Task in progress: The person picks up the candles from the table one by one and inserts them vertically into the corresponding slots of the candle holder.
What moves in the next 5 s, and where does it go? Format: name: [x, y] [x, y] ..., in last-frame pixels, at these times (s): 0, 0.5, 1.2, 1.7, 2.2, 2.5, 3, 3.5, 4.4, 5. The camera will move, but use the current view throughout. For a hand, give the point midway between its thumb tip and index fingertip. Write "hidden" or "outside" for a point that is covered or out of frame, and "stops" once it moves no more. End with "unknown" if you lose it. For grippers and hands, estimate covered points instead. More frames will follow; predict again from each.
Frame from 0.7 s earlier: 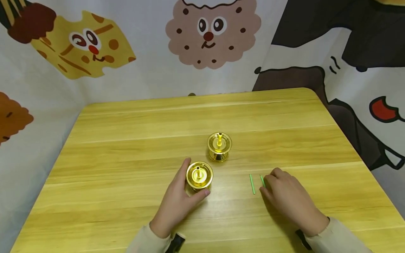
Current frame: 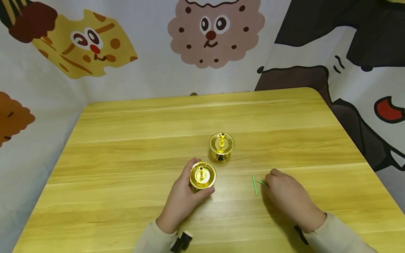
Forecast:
thin green candle: [261, 183] [255, 176] [227, 171] [209, 166] [202, 164] [199, 165] [199, 167] [200, 169] stops
right hand: [270, 188] [257, 180] [230, 174] [211, 170] [204, 167] [200, 169] [201, 170] [203, 172] [229, 171] [247, 180]

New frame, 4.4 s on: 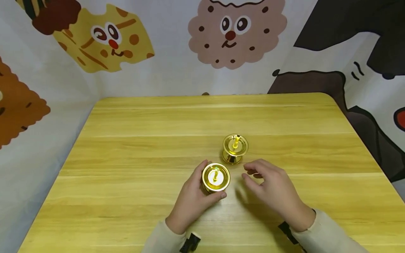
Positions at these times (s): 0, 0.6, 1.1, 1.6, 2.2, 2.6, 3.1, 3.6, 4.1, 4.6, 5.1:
thin green candle: hidden hidden [266, 183] [265, 186] [262, 181] [259, 172] [255, 160] [251, 149] [247, 136] [242, 131] [240, 134]
left hand: [217, 177] [213, 176] [204, 170] [206, 158] [220, 144] [225, 143] [229, 140] [236, 142] [238, 146] stops
right hand: [245, 173] [262, 183] [274, 191] [270, 194] [266, 186] [263, 179] [256, 166] [252, 153] [248, 140] [243, 135] [242, 137]

